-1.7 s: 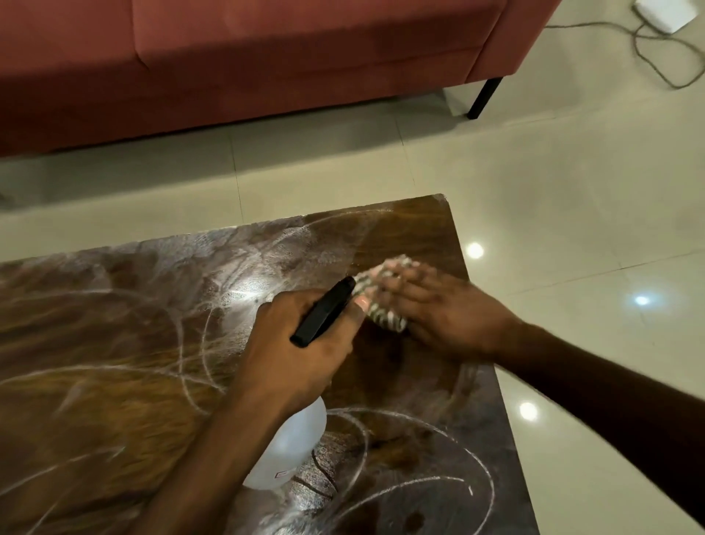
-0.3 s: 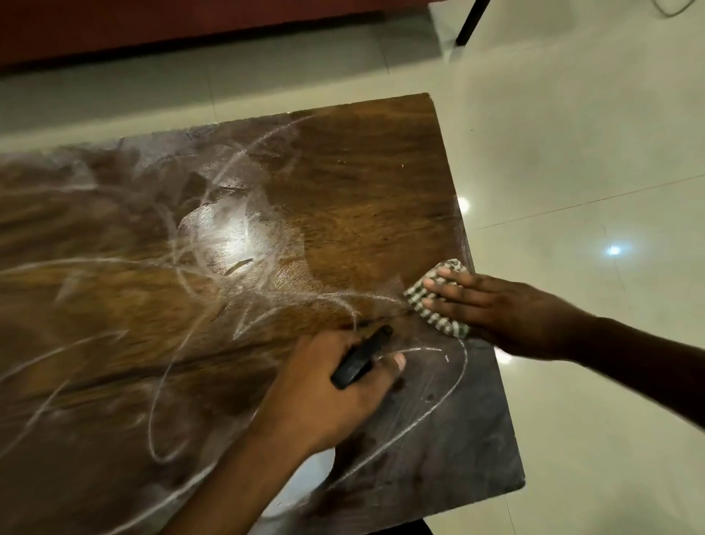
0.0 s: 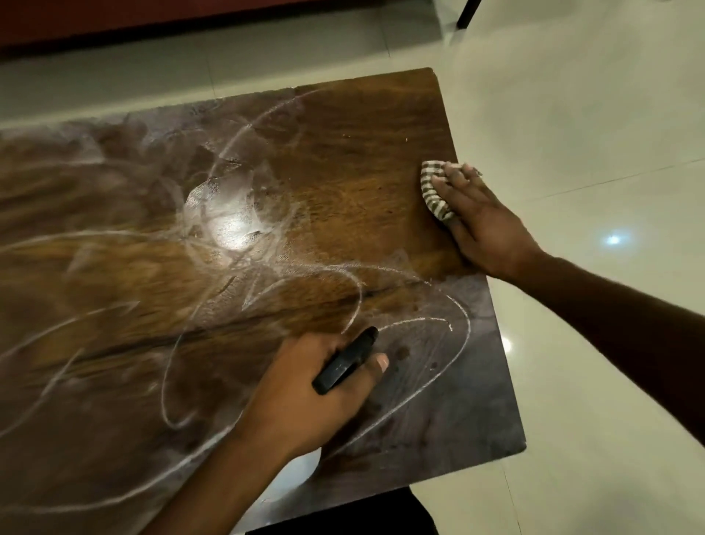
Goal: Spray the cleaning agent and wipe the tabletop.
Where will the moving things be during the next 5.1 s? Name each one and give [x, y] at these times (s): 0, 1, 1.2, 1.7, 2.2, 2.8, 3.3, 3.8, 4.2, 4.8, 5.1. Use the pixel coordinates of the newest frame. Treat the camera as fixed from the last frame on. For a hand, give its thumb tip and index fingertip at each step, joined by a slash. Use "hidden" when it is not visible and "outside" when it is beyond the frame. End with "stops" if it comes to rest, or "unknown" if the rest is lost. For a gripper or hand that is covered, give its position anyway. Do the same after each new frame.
white spray bottle with black trigger head: [311, 425] [285, 452] [311, 465] [334, 521] outside outside outside outside outside outside outside
folded checkered cloth: [445, 190] [464, 236] [448, 324] [446, 398] [448, 462] [458, 439] [375, 478] [327, 467] [356, 375] [334, 330] [294, 372]
left hand: [386, 355]/[336, 387] [356, 362]/[312, 404] [391, 389]/[345, 425] [423, 462]/[374, 483] [434, 496]/[390, 520] [397, 501]/outside outside outside [302, 493]/[293, 522] [245, 469]/[246, 491] [249, 433]/[232, 484]
right hand: [445, 211]/[433, 176] [463, 260]/[454, 223] [459, 355]/[438, 316] [479, 428]/[450, 391] [461, 491]/[436, 462] [465, 470]/[450, 431] [413, 494]/[376, 466] [361, 511]/[322, 491] [353, 411]/[343, 367] [328, 365]/[321, 318] [325, 392]/[292, 366]

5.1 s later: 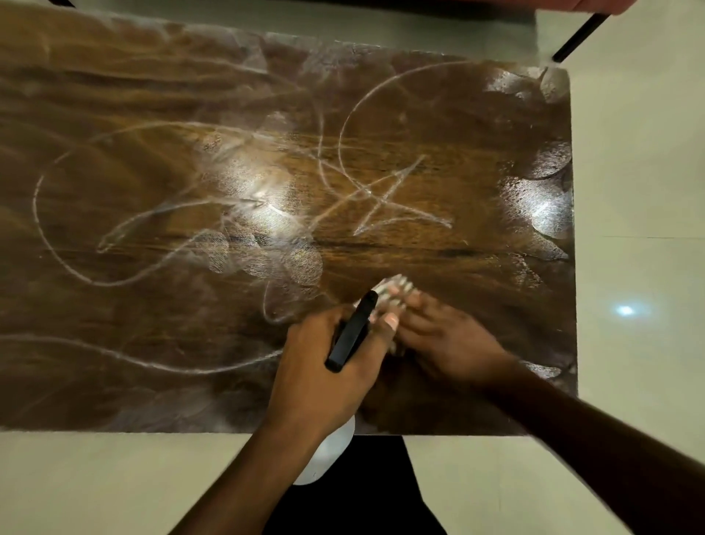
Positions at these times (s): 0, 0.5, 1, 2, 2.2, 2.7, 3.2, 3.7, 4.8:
white spray bottle with black trigger head: [331, 403] [343, 326] [353, 262] [356, 192] [349, 195] [321, 225] [275, 300] [267, 382] outside
folded checkered cloth: [389, 303] [377, 292] [415, 150] [384, 140] [453, 43] [353, 59] [323, 202] [329, 337] [419, 392]
left hand: [394, 316]/[369, 356] [398, 231]/[379, 273] [394, 170]/[372, 220] [387, 106]/[368, 157] [381, 106]/[362, 155] [348, 136]/[334, 184] [312, 209]/[296, 261] [317, 291]/[305, 332] [295, 461]/[269, 501]
right hand: [414, 329]/[389, 296] [379, 323]/[352, 299] [402, 199]/[391, 159] [417, 147]/[384, 127] [438, 77]/[428, 37] [369, 86]/[339, 50] [362, 203]/[318, 190] [349, 361]/[307, 337] [386, 430]/[403, 386]

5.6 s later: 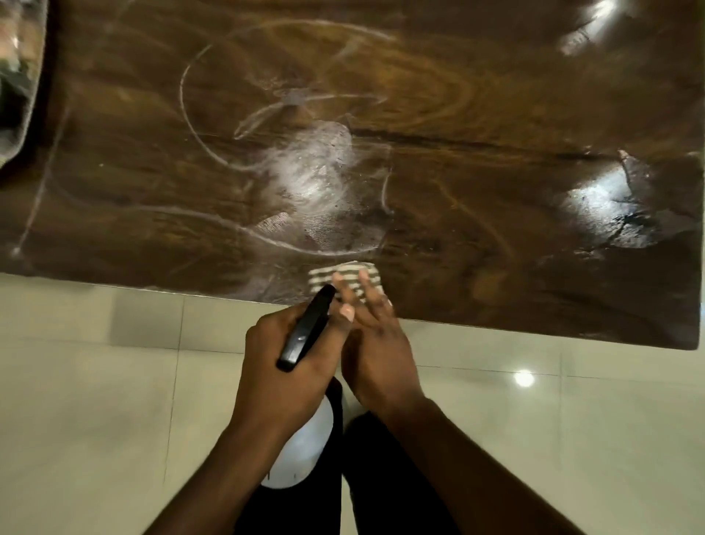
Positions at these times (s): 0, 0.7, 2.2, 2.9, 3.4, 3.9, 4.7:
white spray bottle with black trigger head: [297, 405] [233, 354] [199, 200] [256, 106] [285, 62] [286, 35] [258, 23]
folded checkered cloth: [348, 286] [304, 269] [303, 143] [314, 101] [311, 30] outside outside
left hand: [345, 304]/[332, 345] [296, 268]/[285, 306] [262, 109]/[242, 163] [306, 18]/[283, 83] outside/[313, 35] outside/[305, 17] outside
right hand: [358, 332]/[334, 296] [311, 314]/[289, 289] [339, 161]/[312, 128] [334, 149]/[306, 129] [315, 83]/[316, 84] outside [312, 19]/outside

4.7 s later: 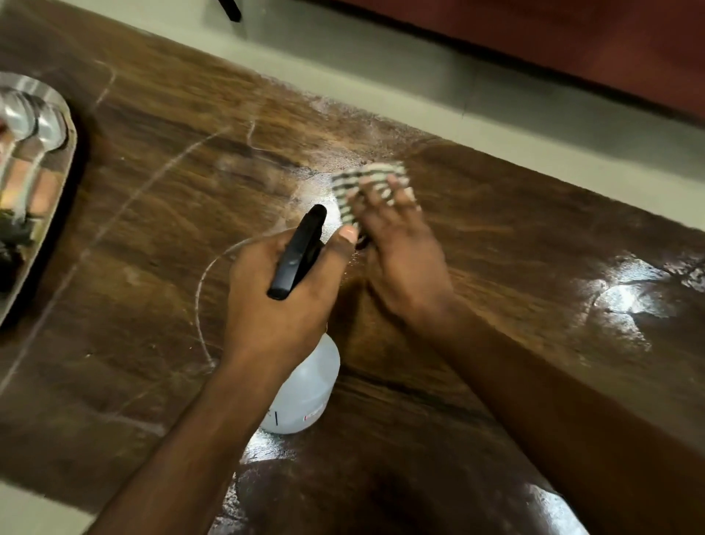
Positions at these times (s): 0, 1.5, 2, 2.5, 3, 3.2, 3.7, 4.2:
white spray bottle with black trigger head: [298, 342] [134, 351] [87, 391] outside outside outside outside outside
folded checkered cloth: [372, 196] [310, 116] [275, 186] [174, 373] [177, 309] [202, 399] [163, 472] [188, 509]
left hand: [351, 226]/[327, 279] [200, 243]/[186, 290] [160, 277]/[148, 327] [138, 436]/[100, 477] [69, 460]/[27, 504] [34, 501]/[36, 519] outside outside
right hand: [370, 243]/[351, 193] [326, 153]/[306, 103] [304, 224]/[273, 185] [201, 412]/[180, 390] [186, 355]/[165, 308] [233, 440]/[184, 407] outside/[144, 502] outside/[174, 494]

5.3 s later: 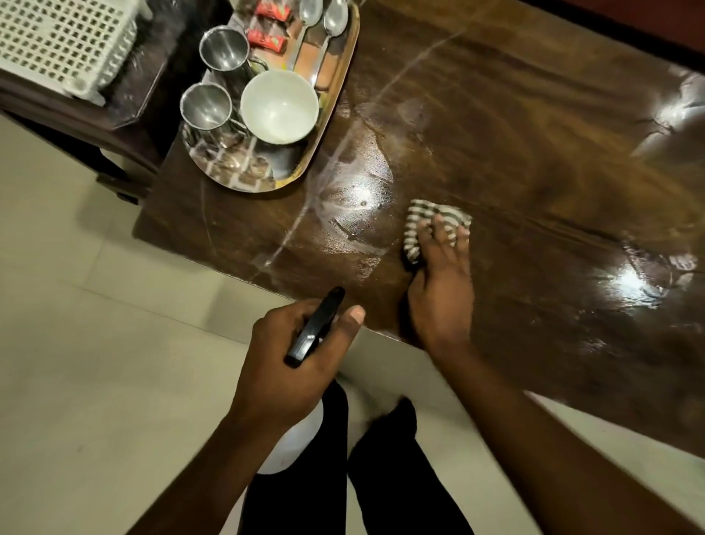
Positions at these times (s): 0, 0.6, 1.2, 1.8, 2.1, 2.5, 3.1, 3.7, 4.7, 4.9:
white spray bottle with black trigger head: [295, 397] [275, 359] [273, 312] [370, 167] [402, 108] [422, 63] [420, 18] [381, 97] [229, 199] [232, 236]
folded checkered cloth: [435, 228] [378, 192] [385, 145] [434, 86] [455, 46] outside outside [500, 48] [343, 266] [347, 269]
left hand: [356, 306]/[338, 337] [337, 283]/[316, 319] [332, 239]/[311, 276] [418, 101]/[391, 148] [443, 51]/[420, 97] [459, 17]/[433, 66] outside/[425, 25] [434, 53]/[417, 75] [237, 170]/[255, 184] [258, 228]/[241, 204]
right hand: [415, 281]/[407, 228] [361, 235]/[351, 191] [384, 184]/[365, 140] [454, 111]/[432, 69] [399, 181]/[381, 178] [497, 15]/outside outside [512, 77]/[496, 31] [331, 297]/[326, 261] [340, 212]/[337, 183]

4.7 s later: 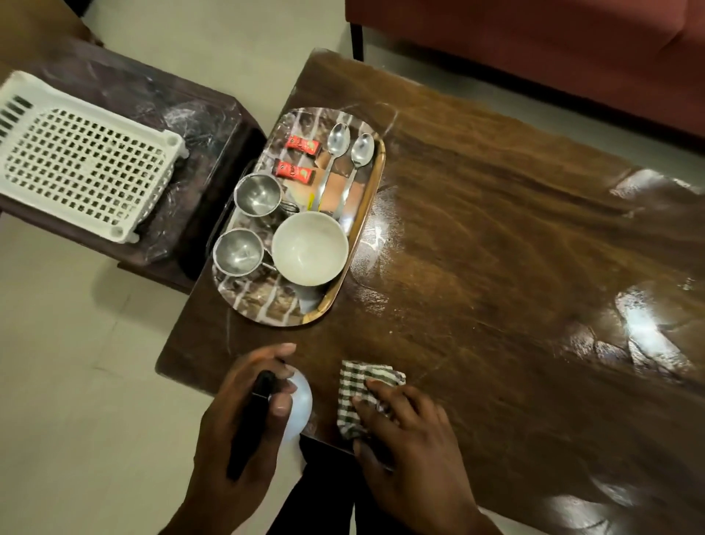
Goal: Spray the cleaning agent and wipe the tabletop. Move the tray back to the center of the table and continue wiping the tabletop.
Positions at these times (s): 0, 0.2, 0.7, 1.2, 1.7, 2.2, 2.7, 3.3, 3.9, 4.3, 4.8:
patterned serving tray with cups, spoons and candies: [300, 215] [300, 215] [300, 215] [299, 217] [307, 211] [663, 257] hidden outside [672, 344] [638, 343] [632, 337]
left hand: [279, 384]/[291, 367] [289, 396]/[272, 364] [229, 337]/[228, 319] [245, 316]/[235, 307] [166, 315]/[164, 283] outside unknown
right hand: [359, 449]/[353, 405] [372, 370]/[367, 331] [368, 111]/[371, 97] [356, 127]/[343, 122] [449, 138]/[439, 125] outside unknown

